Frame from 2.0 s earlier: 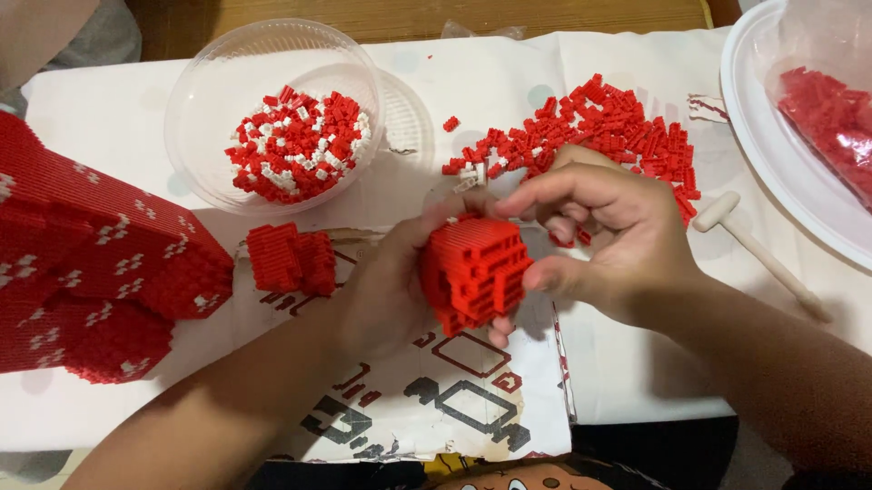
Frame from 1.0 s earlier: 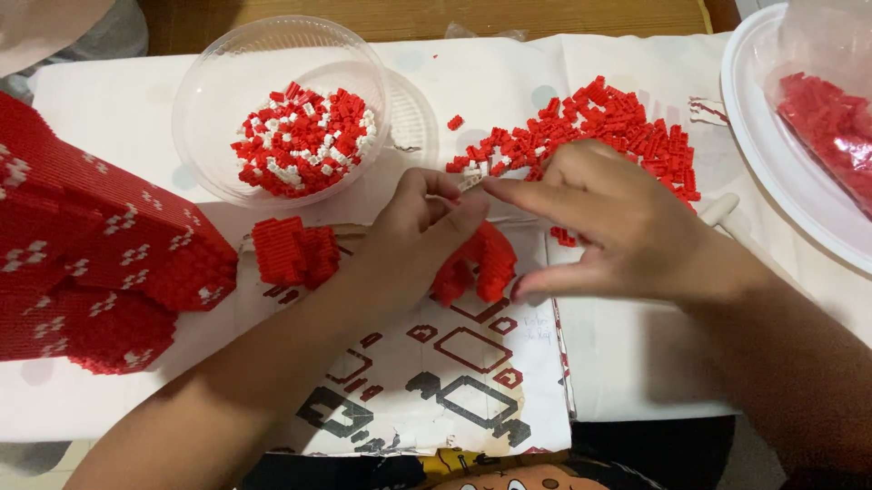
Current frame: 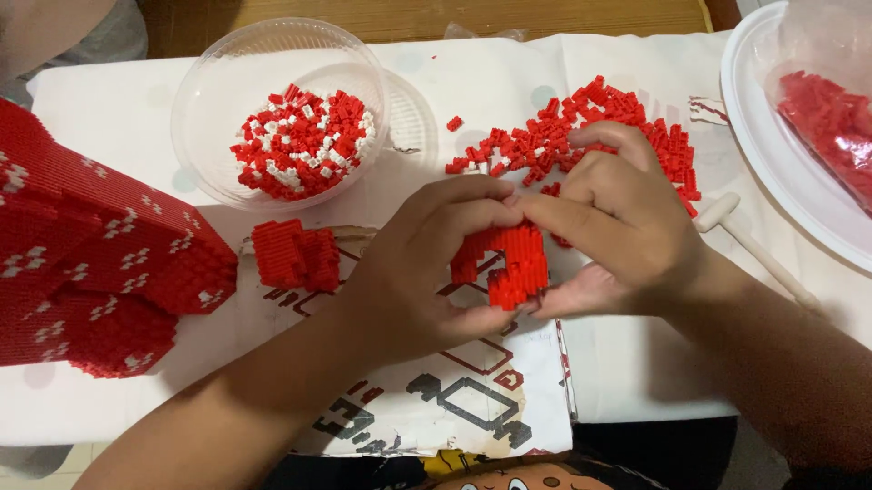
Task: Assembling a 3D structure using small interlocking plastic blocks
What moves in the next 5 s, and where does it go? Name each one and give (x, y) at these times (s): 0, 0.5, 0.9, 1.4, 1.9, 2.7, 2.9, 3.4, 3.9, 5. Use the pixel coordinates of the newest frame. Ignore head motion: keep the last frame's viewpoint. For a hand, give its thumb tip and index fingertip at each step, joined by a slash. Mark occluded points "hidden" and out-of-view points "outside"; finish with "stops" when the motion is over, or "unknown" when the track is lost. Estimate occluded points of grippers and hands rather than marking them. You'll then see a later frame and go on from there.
hollow red block assembly: (501, 263) (505, 272) (515, 269) (541, 278) (537, 284) (504, 253) (500, 245) (493, 251) (496, 243) (497, 225)
small red brick: hidden hidden hidden hidden hidden hidden (574, 223) hidden hidden (568, 177)
left hand: (520, 302)/(513, 213) (536, 313)/(508, 221) (528, 308)/(498, 225) (497, 311)/(518, 220) (485, 323)/(518, 236) (506, 301)/(497, 218) (503, 298)/(495, 196) (519, 304)/(488, 234) (525, 294)/(507, 212) (449, 191)/(494, 195)
right hand: (503, 306)/(522, 203) (502, 314)/(516, 208) (519, 320)/(533, 203) (551, 352)/(547, 209) (551, 358)/(548, 225) (634, 150)/(597, 96) (571, 264)/(546, 195) (502, 276)/(499, 259) (513, 258)/(509, 247) (560, 193)/(572, 152)

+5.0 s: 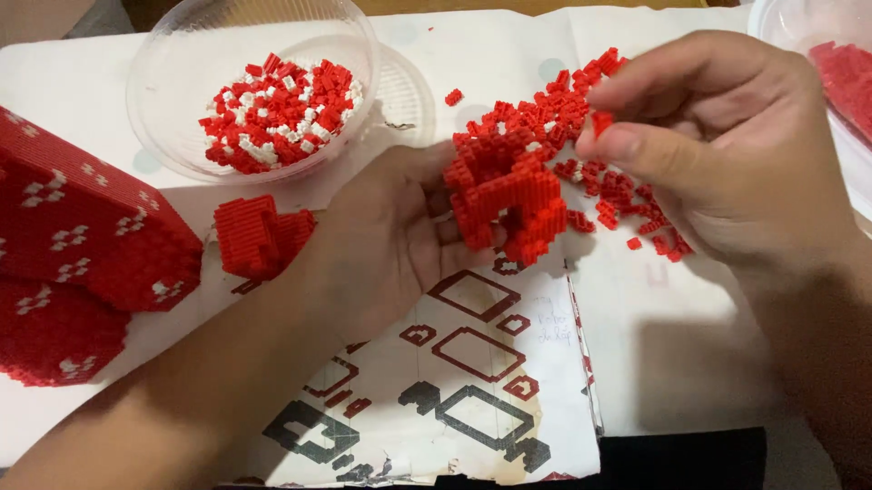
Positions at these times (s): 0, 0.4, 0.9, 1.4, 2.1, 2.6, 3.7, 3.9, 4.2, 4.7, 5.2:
hollow red block assembly: (505, 195) (513, 214) (524, 223) (520, 203) (517, 197) stops
small red brick: (601, 124) (583, 144) (542, 249) (540, 239) (541, 238) (531, 234) stops
left hand: (445, 151)/(501, 159) (493, 209)/(500, 176) (515, 272)/(531, 179) (518, 252)/(525, 157) (522, 245)/(513, 159) (526, 248)/(517, 152) (520, 246)/(524, 150) stops
right hand: (590, 145)/(605, 91) (569, 170)/(579, 121) (547, 265)/(531, 235) (536, 256)/(533, 224) (540, 253)/(521, 225) (541, 251)/(535, 214) (550, 237)/(540, 215) (551, 236)/(546, 219) stops

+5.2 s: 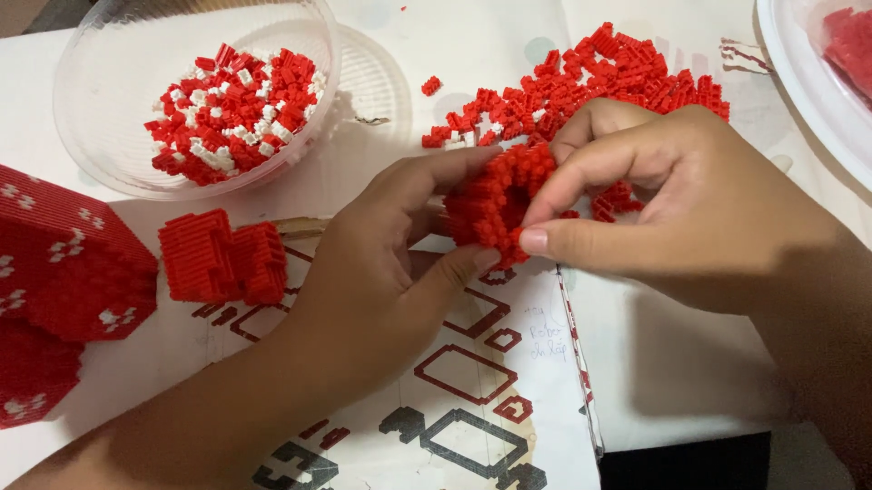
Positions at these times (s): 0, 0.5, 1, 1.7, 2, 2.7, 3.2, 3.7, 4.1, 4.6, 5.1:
left hand: (494, 252)/(498, 150) (493, 249)/(494, 153) (488, 250)/(495, 152) (487, 248)/(496, 154) (494, 255)/(498, 155) (508, 277)/(489, 156) (509, 275)/(485, 156) (511, 277)/(483, 159) (511, 276)/(483, 157) (508, 275)/(485, 162) (514, 277)/(482, 164)

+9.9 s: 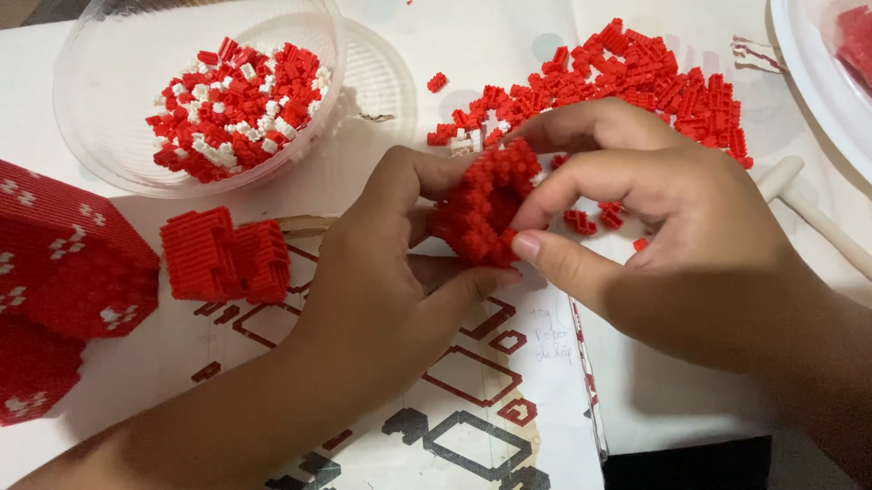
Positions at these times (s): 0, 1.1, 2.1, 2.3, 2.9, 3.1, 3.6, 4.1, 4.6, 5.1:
small red brick: (508, 238) (502, 224) (499, 215) (499, 214) (502, 216) stops
right hand: (525, 247)/(525, 247) (517, 231)/(515, 234) (514, 223)/(507, 220) (513, 220)/(506, 217) (515, 221)/(508, 215) (518, 220)/(510, 211) (518, 222)/(511, 218) (514, 222)/(510, 222) (515, 229)/(510, 214) (515, 226)/(514, 210)

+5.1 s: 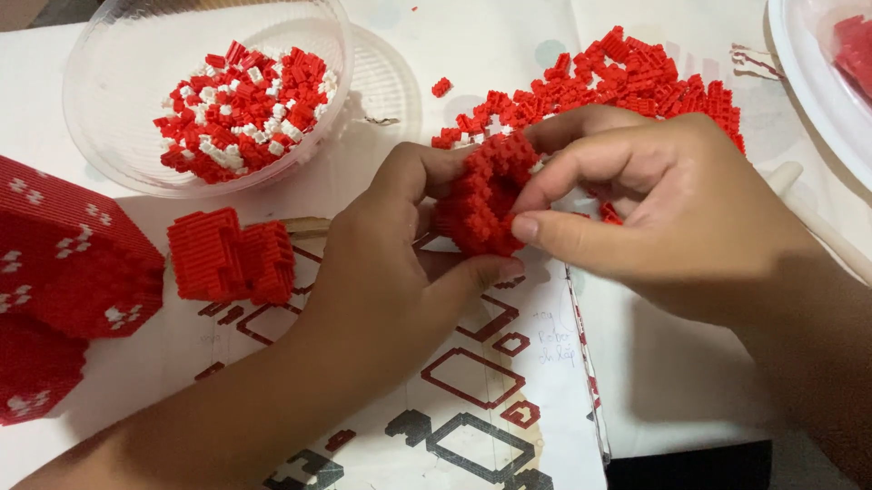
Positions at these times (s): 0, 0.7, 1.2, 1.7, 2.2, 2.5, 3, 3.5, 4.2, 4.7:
right hand: (519, 228)/(518, 213) (519, 229)/(516, 215) (516, 223)/(511, 213) (519, 227)/(513, 214) (515, 226)/(512, 221) (515, 225)/(510, 218) (521, 225)/(516, 216) (513, 225)/(509, 223) (522, 229)/(512, 218) (518, 229)/(524, 234)

